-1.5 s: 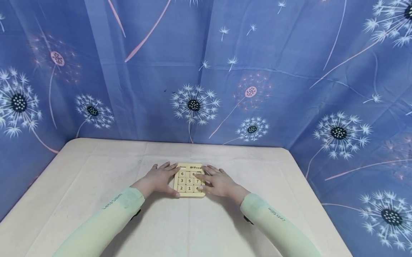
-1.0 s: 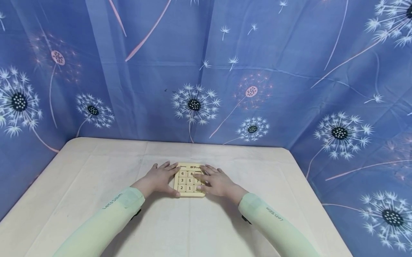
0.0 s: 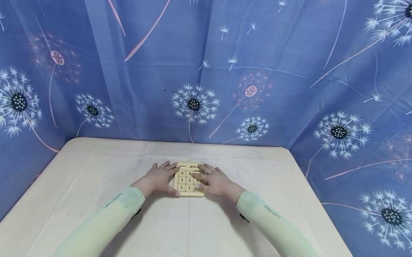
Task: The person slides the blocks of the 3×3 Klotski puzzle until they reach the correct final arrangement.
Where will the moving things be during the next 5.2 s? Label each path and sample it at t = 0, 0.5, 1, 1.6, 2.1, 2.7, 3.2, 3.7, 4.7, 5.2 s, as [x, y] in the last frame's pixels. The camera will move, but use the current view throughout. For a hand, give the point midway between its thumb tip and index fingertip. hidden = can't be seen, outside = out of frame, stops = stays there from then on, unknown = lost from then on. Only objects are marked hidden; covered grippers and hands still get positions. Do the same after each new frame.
right hand: [195, 180] [198, 180] [202, 186] [202, 188] [202, 187] [201, 185] [201, 183] stops

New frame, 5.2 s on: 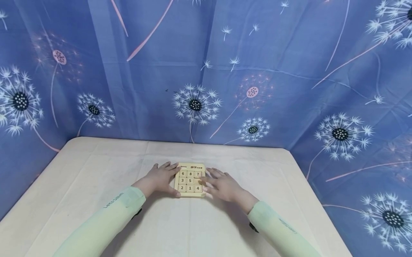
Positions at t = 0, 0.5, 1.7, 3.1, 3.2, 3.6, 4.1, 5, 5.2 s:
right hand: [204, 183] [204, 193] [202, 198] [201, 193] stops

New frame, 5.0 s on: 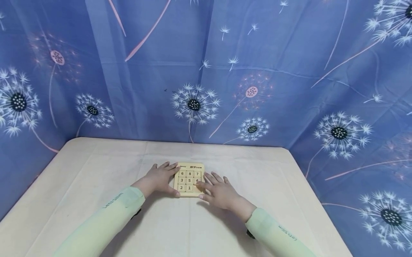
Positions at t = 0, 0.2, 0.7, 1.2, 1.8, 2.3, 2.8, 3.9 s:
number 1 puzzle tile: [189, 188] [189, 188] [189, 188] [191, 188] [192, 188] [195, 188] hidden [198, 188]
right hand: [200, 190] [197, 193] [194, 196] unknown

